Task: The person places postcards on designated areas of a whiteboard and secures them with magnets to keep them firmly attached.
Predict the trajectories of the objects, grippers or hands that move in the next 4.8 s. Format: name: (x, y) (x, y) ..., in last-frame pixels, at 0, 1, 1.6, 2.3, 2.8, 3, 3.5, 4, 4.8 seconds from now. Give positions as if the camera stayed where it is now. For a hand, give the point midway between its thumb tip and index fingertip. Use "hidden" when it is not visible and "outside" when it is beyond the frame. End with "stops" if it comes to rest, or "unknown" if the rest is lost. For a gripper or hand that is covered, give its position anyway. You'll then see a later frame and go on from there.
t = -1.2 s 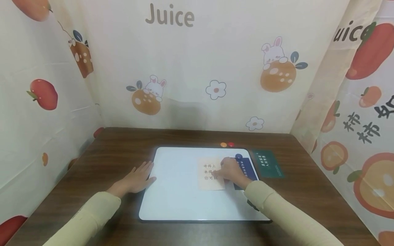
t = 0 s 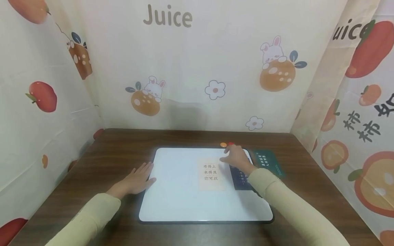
red round magnet: (231, 144) (231, 144) (230, 144) (230, 144) (230, 144) (230, 144) (229, 144) (227, 145) (218, 151)
right hand: (223, 157) (235, 139) (232, 143) (231, 145) (232, 144) (232, 143) (231, 142) (228, 144) (217, 150)

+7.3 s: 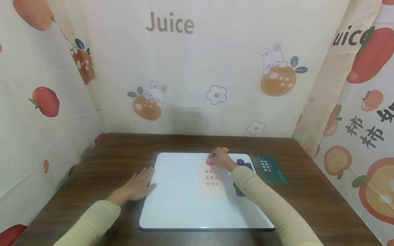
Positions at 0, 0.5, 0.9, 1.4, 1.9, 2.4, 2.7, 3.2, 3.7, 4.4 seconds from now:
right hand: (207, 160) (207, 160) (212, 158) (226, 156) (239, 155) (252, 155) (256, 155) (266, 155) (273, 156) (278, 164)

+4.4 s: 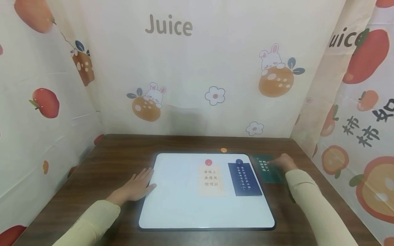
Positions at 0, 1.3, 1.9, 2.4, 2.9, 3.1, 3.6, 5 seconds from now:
dark green postcard: (268, 169) (269, 168) (270, 168) (271, 167) (270, 165) (268, 164) (265, 164) (250, 164)
right hand: (276, 164) (277, 166) (280, 164) (281, 162) (277, 160) (276, 159) (273, 159) (256, 159)

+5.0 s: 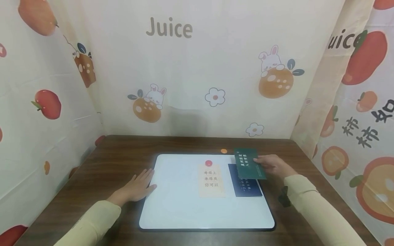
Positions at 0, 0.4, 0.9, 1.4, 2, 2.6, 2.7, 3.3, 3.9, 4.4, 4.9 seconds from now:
dark green postcard: (249, 163) (246, 163) (238, 163) (231, 163) (223, 164) (215, 165) (214, 165) (206, 166) (200, 168) (193, 169) (186, 169)

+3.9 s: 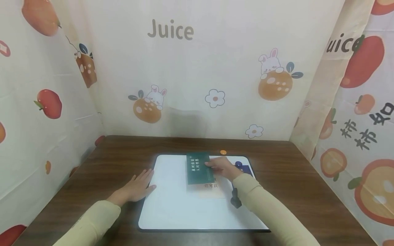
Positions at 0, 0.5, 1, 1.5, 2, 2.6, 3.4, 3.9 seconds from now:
dark green postcard: (199, 168) (192, 169) (186, 170) (183, 172) (180, 174) (180, 176) stops
right hand: (207, 164) (201, 165) (194, 166) (191, 166) (189, 168) (188, 171) stops

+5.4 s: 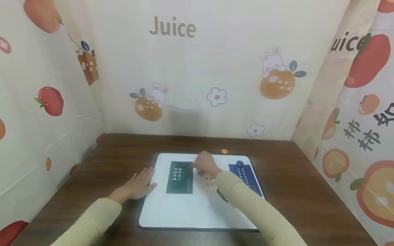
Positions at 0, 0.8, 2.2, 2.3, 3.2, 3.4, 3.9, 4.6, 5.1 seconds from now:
orange round magnet: (225, 151) (225, 151) (224, 151) (224, 151) (224, 150) (223, 149) (219, 149) (213, 150) (207, 151)
right hand: (194, 165) (221, 143) (225, 150) (225, 150) (224, 150) (223, 149) (219, 149) (213, 150) (207, 151)

